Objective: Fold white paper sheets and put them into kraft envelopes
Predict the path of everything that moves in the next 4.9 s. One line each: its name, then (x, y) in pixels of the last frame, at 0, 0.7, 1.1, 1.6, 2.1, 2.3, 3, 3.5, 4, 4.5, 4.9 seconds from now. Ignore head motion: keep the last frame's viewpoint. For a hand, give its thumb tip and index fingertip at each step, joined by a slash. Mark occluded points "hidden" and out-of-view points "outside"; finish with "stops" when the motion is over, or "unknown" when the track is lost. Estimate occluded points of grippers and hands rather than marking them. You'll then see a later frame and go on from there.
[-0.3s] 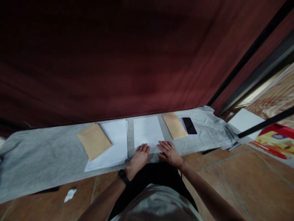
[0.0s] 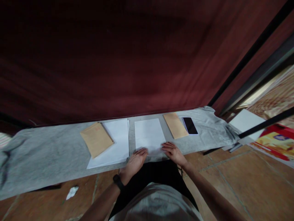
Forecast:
left hand: (144, 157)/(149, 155) (138, 157)/(143, 156) (139, 149)/(140, 150) (138, 139)/(137, 144) (137, 134)/(136, 137) (136, 132)/(136, 134) (137, 131)/(135, 132) (144, 133)/(143, 128) (149, 137)/(149, 131) stops
right hand: (165, 152)/(160, 150) (169, 153)/(163, 151) (165, 143)/(164, 143) (162, 135)/(162, 136) (160, 130)/(162, 131) (160, 128)/(162, 128) (150, 136)/(150, 129) (150, 137)/(150, 130) (150, 132)/(148, 128) (153, 128)/(153, 123) (154, 138)/(154, 132)

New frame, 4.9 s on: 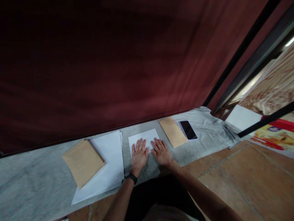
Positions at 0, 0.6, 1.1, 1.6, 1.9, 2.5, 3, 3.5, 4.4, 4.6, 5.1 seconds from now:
left hand: (147, 149)/(145, 141) (153, 144)/(151, 137) (144, 142)/(140, 136) (145, 157)/(142, 148) (145, 157)/(142, 148) (145, 157)/(138, 149) (146, 155)/(142, 147) (146, 141)/(143, 135) (140, 135)/(140, 135) (138, 136)/(138, 136) (138, 146)/(136, 146)
right hand: (152, 150)/(151, 142) (153, 151)/(153, 143) (153, 150)/(152, 142) (152, 148)/(151, 141) (151, 146)/(151, 139) (156, 150)/(158, 141) (153, 157)/(153, 148) (152, 158)/(152, 148) (152, 157)/(153, 147) (154, 156)/(155, 146) (161, 157)/(158, 145)

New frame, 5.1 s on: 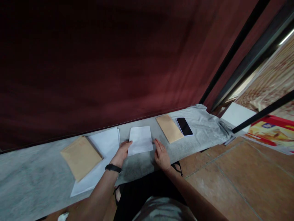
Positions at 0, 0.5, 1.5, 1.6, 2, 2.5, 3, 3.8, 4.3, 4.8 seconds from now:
right hand: (157, 152)/(154, 140) (153, 155)/(148, 150) (152, 157)/(148, 150) (152, 157)/(148, 150) (153, 156)/(147, 150) (149, 149)/(144, 146) (147, 136)/(145, 131) (142, 135)/(139, 130) (157, 148)/(150, 144) (156, 152)/(150, 149)

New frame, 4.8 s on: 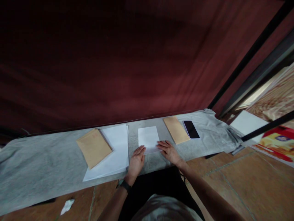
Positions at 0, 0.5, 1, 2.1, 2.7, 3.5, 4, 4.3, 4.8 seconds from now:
left hand: (142, 155)/(146, 149) (144, 148)/(142, 143) (141, 136)/(139, 135) (153, 152)/(155, 143) (157, 147)/(155, 139) (148, 142)/(144, 135) (147, 143)/(145, 135) (148, 142)/(145, 134) (150, 142)/(148, 135)
right hand: (162, 152)/(156, 147) (163, 138)/(159, 137) (168, 141)/(169, 141) (152, 144)/(150, 138) (160, 140)/(162, 133) (160, 140)/(162, 133) (149, 142)/(150, 136) (157, 138)/(159, 132) (158, 137)/(163, 131)

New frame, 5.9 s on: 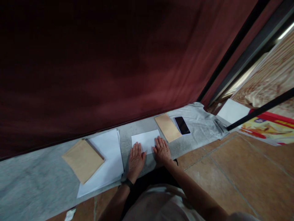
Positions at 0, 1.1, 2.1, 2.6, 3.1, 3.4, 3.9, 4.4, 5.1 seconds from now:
left hand: (143, 153)/(140, 145) (143, 146)/(140, 138) (153, 161)/(152, 150) (154, 168)/(152, 156) (153, 167)/(152, 154) (153, 167)/(152, 153) (152, 166)/(150, 152) (146, 159)/(141, 149) (143, 144)/(137, 137)
right hand: (154, 148)/(156, 139) (148, 140)/(148, 133) (151, 139)/(153, 132) (147, 149)/(144, 143) (146, 143)/(144, 137) (147, 140)/(147, 133) (155, 154)/(156, 143) (158, 155)/(159, 145) (158, 155)/(159, 144)

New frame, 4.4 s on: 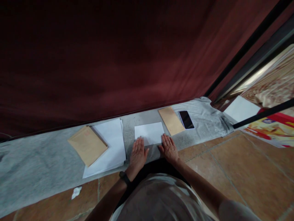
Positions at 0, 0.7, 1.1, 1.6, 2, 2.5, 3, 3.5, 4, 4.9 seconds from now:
white paper sheet: (150, 134) (150, 134) (149, 134) (149, 134) (149, 134) (149, 134) (150, 135) (150, 135) (149, 123) (148, 141)
left hand: (148, 149)/(143, 139) (146, 134)/(140, 127) (145, 135)/(139, 128) (145, 135)/(139, 128) (145, 135)/(139, 128) (146, 137)/(141, 129) (152, 151)/(153, 142) (153, 152)/(153, 142) (136, 148)/(134, 138) (151, 135)/(151, 128)
right hand: (160, 146)/(162, 136) (160, 146)/(162, 136) (154, 138)/(155, 130) (155, 130)/(158, 123) (155, 139)/(159, 131) (156, 139)/(162, 131) (159, 138)/(162, 131) (162, 135)/(163, 134) (161, 129)/(159, 127) (158, 154)/(152, 148)

